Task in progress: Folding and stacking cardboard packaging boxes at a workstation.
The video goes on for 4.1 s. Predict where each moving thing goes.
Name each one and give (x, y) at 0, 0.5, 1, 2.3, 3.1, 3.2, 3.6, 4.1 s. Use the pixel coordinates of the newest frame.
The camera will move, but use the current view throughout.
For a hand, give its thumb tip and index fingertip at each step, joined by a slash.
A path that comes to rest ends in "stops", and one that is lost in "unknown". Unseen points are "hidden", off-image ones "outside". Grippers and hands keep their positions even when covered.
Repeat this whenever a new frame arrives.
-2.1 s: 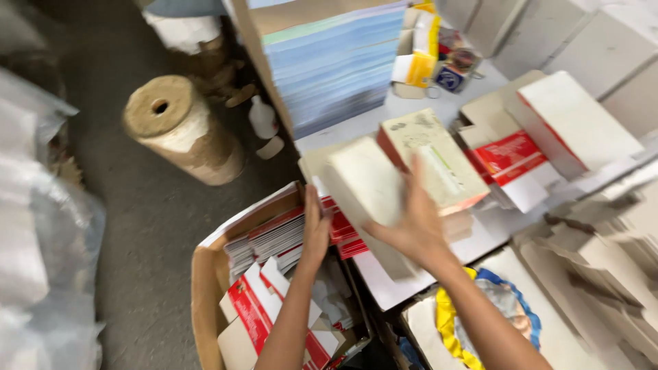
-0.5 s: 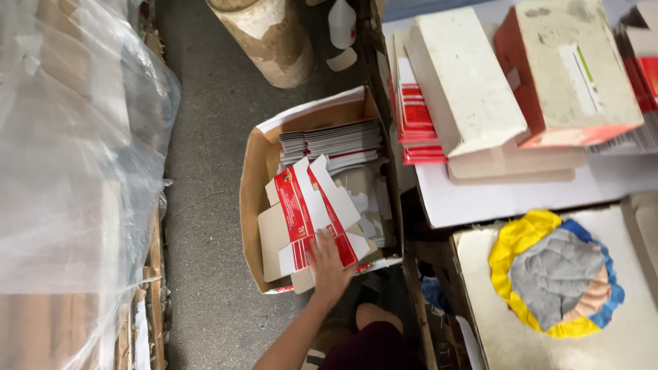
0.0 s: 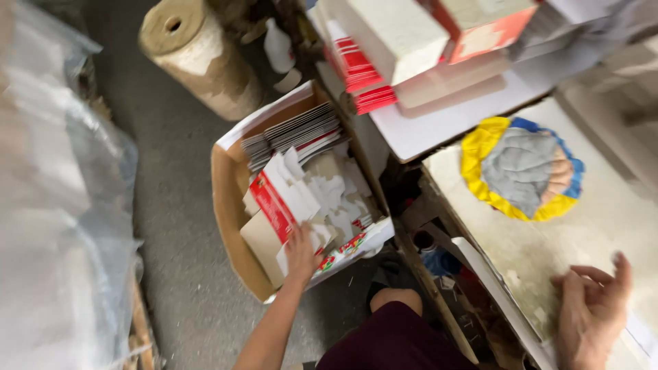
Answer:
bundle of flat red-and-white cartons: (283, 211) (278, 214) (222, 241) outside (652, 335) outside outside outside
left hand: (323, 254)/(301, 220) (304, 253)/(289, 212) (207, 223)/(198, 221) outside (553, 306)/(550, 273) (580, 313)/(587, 276) outside outside
right hand: (577, 275)/(619, 265) (582, 270)/(617, 250) (573, 262)/(606, 241) outside outside outside outside outside

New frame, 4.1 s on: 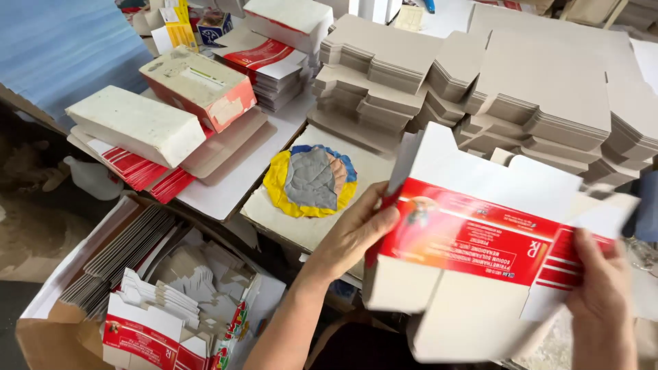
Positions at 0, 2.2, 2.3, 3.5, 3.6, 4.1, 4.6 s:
bundle of flat red-and-white cartons: (488, 242) (467, 229) (484, 237) hidden hidden hidden (584, 93)
flat red-and-white carton: hidden hidden hidden (382, 250) (332, 255) (153, 329) (148, 313)
left hand: (396, 221)/(406, 188) (496, 255)/(485, 180) (492, 255)/(483, 178) (316, 238)/(312, 204) (249, 252)/(243, 216) (92, 312)/(83, 297) (312, 248)/(321, 236)

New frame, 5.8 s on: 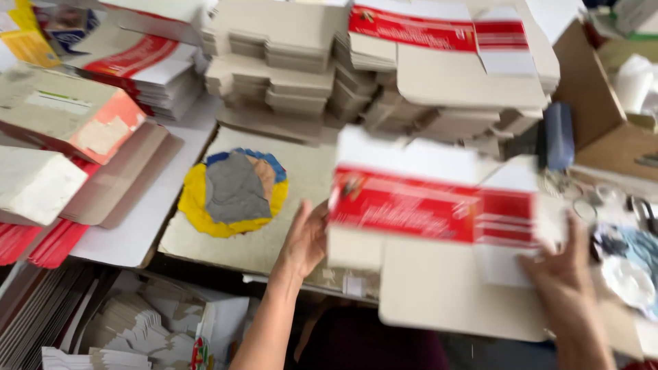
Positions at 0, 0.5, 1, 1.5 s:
flat red-and-white carton: (432, 226) (410, 271) (427, 285) (409, 284)
left hand: (319, 209)/(342, 199) (344, 227)/(360, 196) (367, 236)/(377, 237) (339, 231)/(349, 225)
right hand: (522, 258)/(568, 209) (464, 237)/(492, 195) (509, 230)/(532, 201) (475, 260)/(506, 224)

